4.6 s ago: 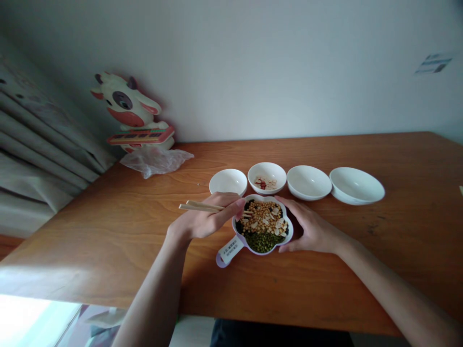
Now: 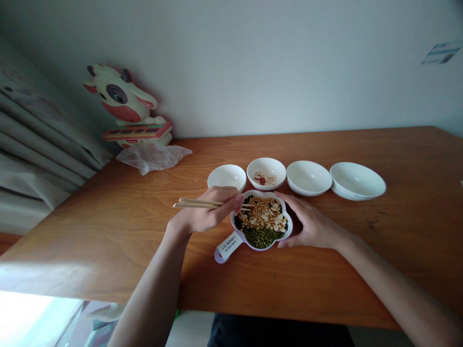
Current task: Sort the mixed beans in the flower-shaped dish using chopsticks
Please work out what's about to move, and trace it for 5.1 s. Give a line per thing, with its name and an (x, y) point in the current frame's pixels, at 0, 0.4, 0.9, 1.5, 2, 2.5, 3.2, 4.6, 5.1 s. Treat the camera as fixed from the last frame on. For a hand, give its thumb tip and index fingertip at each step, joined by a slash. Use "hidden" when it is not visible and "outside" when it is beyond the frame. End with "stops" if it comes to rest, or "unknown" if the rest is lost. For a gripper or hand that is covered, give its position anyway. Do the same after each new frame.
pair of wooden chopsticks: (215, 204) (214, 204) (220, 207) (221, 208) (217, 209) (219, 210) stops
left hand: (244, 197)/(235, 215) (244, 198)/(233, 214) (249, 202)/(235, 216) (251, 201)/(238, 212) (247, 203)/(238, 217) (248, 205)/(236, 217) (248, 202)/(239, 217) (249, 201)/(239, 216) (251, 205)/(239, 217)

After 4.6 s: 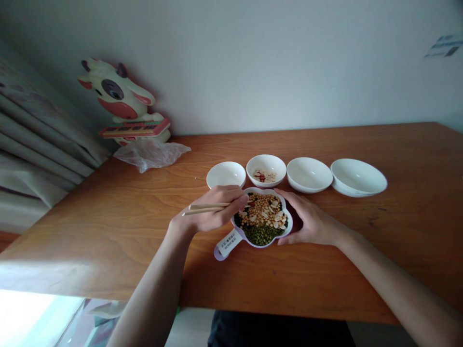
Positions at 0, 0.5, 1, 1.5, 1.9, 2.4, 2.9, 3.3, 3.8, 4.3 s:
pair of wooden chopsticks: (220, 206) (221, 209) (223, 209) (224, 207) (219, 205) (215, 198) (232, 181) (205, 196) (207, 202) (211, 203)
left hand: (249, 198)/(238, 213) (250, 202)/(239, 215) (252, 200)/(241, 215) (252, 196)/(243, 213) (246, 191)/(239, 209) (238, 180)/(238, 199) (256, 161)/(248, 180) (235, 182)/(230, 203) (235, 197)/(226, 216) (240, 197)/(228, 216)

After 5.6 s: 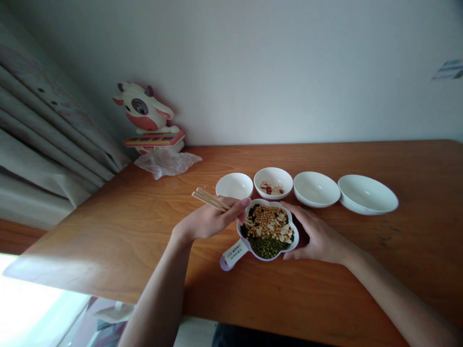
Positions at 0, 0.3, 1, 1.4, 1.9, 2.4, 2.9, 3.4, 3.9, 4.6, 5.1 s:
pair of wooden chopsticks: (224, 207) (224, 207) (219, 210) (223, 211) (224, 212) (228, 214) (223, 212) (227, 207) (229, 206) (232, 213) (233, 214)
left hand: (250, 202)/(243, 225) (252, 204)/(243, 224) (246, 202)/(238, 225) (248, 205)/(241, 227) (250, 206)/(242, 228) (254, 207)/(244, 230) (249, 201)/(243, 224) (247, 184)/(253, 203) (252, 191)/(251, 213) (255, 201)/(252, 221) (256, 202)/(251, 222)

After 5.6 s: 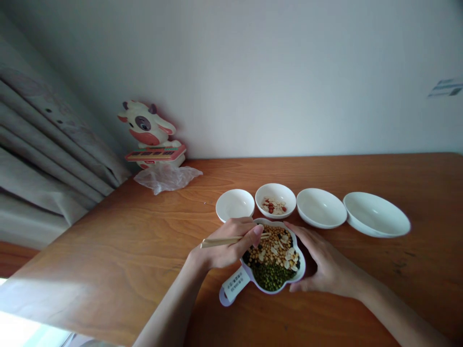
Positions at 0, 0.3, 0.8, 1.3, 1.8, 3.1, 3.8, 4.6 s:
left hand: (262, 227)/(255, 248) (261, 225)/(256, 247) (262, 227)/(257, 248) (264, 229)/(257, 244) (264, 225)/(258, 244) (263, 225)/(259, 245) (263, 228)/(259, 246) (254, 210)/(259, 229)

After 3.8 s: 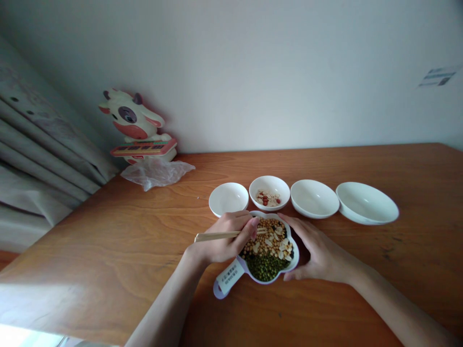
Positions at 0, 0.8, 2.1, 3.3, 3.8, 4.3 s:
pair of wooden chopsticks: (233, 234) (228, 227) (242, 249) (239, 242) (234, 235) (234, 226)
left hand: (257, 220)/(254, 239) (247, 203)/(253, 221) (273, 240)/(267, 249) (262, 228)/(258, 245) (246, 211)/(255, 228) (254, 209)/(256, 223)

